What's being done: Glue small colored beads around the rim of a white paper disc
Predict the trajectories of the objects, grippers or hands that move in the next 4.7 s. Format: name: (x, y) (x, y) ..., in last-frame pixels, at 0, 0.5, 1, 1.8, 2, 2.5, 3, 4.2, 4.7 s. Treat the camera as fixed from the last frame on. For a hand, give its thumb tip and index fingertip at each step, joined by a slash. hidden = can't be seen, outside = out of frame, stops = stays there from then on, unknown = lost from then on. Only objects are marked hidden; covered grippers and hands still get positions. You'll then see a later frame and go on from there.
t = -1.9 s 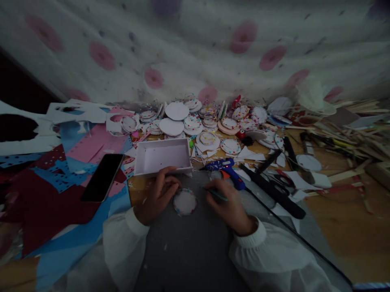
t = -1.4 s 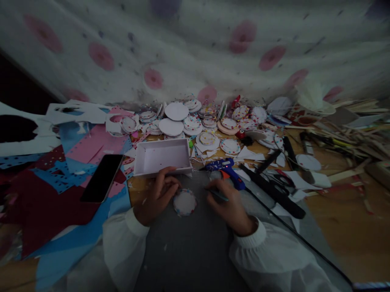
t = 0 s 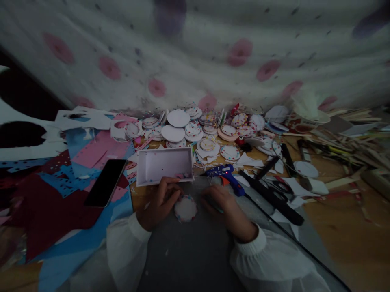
teal tweezers: (213, 204) (220, 167) (202, 167) (209, 200) (208, 200) (214, 200) (213, 198) (188, 208) (171, 197)
left hand: (180, 191)/(178, 184) (178, 190)/(178, 183) (178, 190)/(178, 176) (182, 197)/(186, 198) (183, 197)/(186, 198) (183, 196)/(187, 199) (184, 196)/(188, 199) (184, 195)/(186, 203) (173, 186)/(172, 200)
right hand: (205, 200)/(202, 198) (213, 166)/(220, 165) (201, 171)/(204, 167) (195, 198)/(211, 198) (196, 198)/(211, 198) (199, 196)/(214, 196) (199, 196)/(215, 197) (191, 214)/(189, 224) (232, 175)/(238, 174)

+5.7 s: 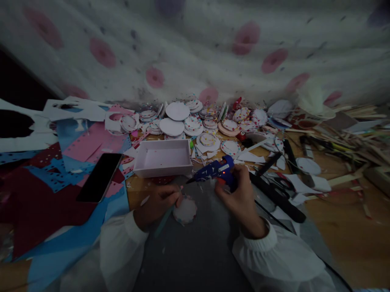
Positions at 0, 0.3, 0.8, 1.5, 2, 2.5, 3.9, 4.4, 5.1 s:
teal tweezers: (168, 213) (167, 214) (167, 214) (168, 214) (169, 214) (170, 198) (220, 189) (217, 190) (217, 191)
left hand: (180, 193)/(175, 207) (180, 193)/(175, 207) (181, 193)/(176, 207) (180, 194)/(175, 208) (181, 194)/(177, 207) (176, 183)/(176, 197) (186, 198)/(187, 193) stops
right hand: (217, 181)/(227, 169) (216, 182)/(225, 169) (217, 184)/(224, 170) (217, 184)/(224, 170) (217, 182)/(225, 169) (216, 180)/(216, 174) (206, 190)/(213, 187) (204, 193)/(210, 189) (204, 193)/(211, 190)

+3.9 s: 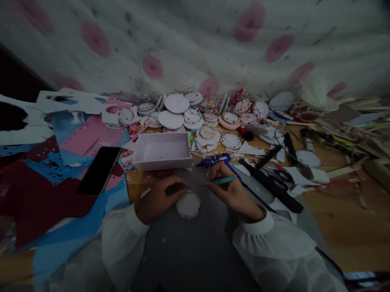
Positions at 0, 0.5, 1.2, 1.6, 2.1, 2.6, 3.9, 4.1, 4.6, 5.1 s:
teal tweezers: (219, 181) (217, 183) (217, 183) (216, 182) (215, 183) (215, 182) (234, 168) (228, 168) (186, 173) (149, 175)
shallow white bead box: (163, 151) (163, 151) (163, 151) (163, 151) (163, 151) (163, 151) (161, 152) (162, 160) stops
left hand: (186, 190)/(187, 186) (186, 190)/(187, 187) (186, 190)/(187, 187) (185, 190)/(187, 188) (186, 191)/(187, 189) (186, 191)/(187, 188) (174, 182)/(171, 167) (176, 187)/(174, 176) (178, 190)/(176, 176) (177, 192)/(177, 188)
right hand: (205, 182)/(213, 179) (204, 185)/(210, 181) (203, 186)/(210, 182) (203, 185)/(210, 181) (203, 185)/(210, 181) (202, 186)/(209, 182) (225, 167)/(228, 165) (216, 167)/(219, 164) (180, 169)/(178, 173) (152, 174)/(148, 176)

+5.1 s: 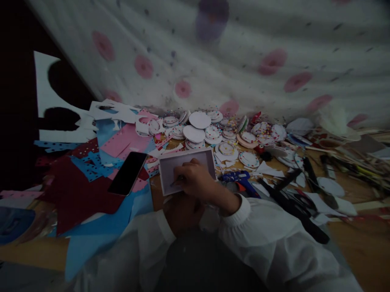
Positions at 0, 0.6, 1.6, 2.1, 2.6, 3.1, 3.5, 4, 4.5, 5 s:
teal tweezers: (177, 181) (187, 174) (238, 196) (236, 196) (239, 194) (238, 196) (239, 197) (210, 205) (190, 202) (189, 212)
left hand: (199, 201)/(197, 198) (200, 201)/(199, 191) (205, 197)/(207, 196) (205, 196)/(207, 197) (205, 197)/(207, 199) (206, 196)/(207, 200) (207, 198)/(208, 200) (209, 196)/(206, 206) (197, 186)/(194, 196) (201, 195)/(194, 202)
right hand: (180, 181)/(176, 182) (188, 175)/(187, 177) (229, 196)/(235, 198) (228, 196)/(235, 197) (231, 194)/(238, 195) (229, 195)/(236, 197) (230, 195)/(237, 197) (223, 213)/(216, 215) (243, 183)/(256, 180) (240, 186)/(251, 178)

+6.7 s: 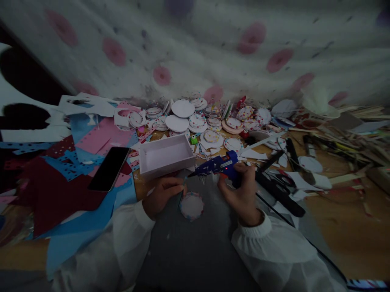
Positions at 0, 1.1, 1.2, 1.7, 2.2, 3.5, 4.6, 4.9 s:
teal tweezers: (182, 195) (182, 195) (182, 195) (183, 193) (186, 201) (211, 179) stops
left hand: (184, 187)/(184, 197) (185, 186)/(184, 197) (184, 186)/(184, 197) (186, 185)/(185, 195) (187, 180)/(188, 187) (190, 194)/(188, 196) (189, 190)/(186, 192) (189, 190)/(186, 192)
right hand: (221, 176)/(233, 168) (221, 176)/(231, 168) (221, 176)/(231, 168) (218, 172)/(226, 166) (194, 193)/(180, 193) (203, 182)/(207, 184) stops

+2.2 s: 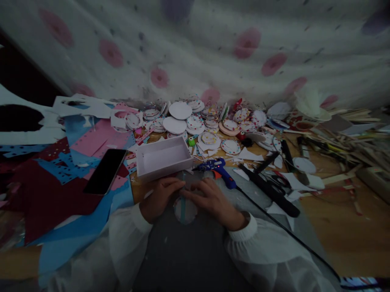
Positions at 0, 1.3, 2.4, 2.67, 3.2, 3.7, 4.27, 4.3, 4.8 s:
teal tweezers: (183, 204) (208, 181) stops
left hand: (185, 183)/(185, 189) (188, 197)/(186, 198) (187, 192)/(184, 195) stops
right hand: (192, 196)/(178, 196) (201, 185)/(205, 187) (202, 184)/(204, 185) (202, 184)/(204, 185) (202, 184)/(205, 186) (204, 183)/(205, 184) (202, 184)/(204, 186) stops

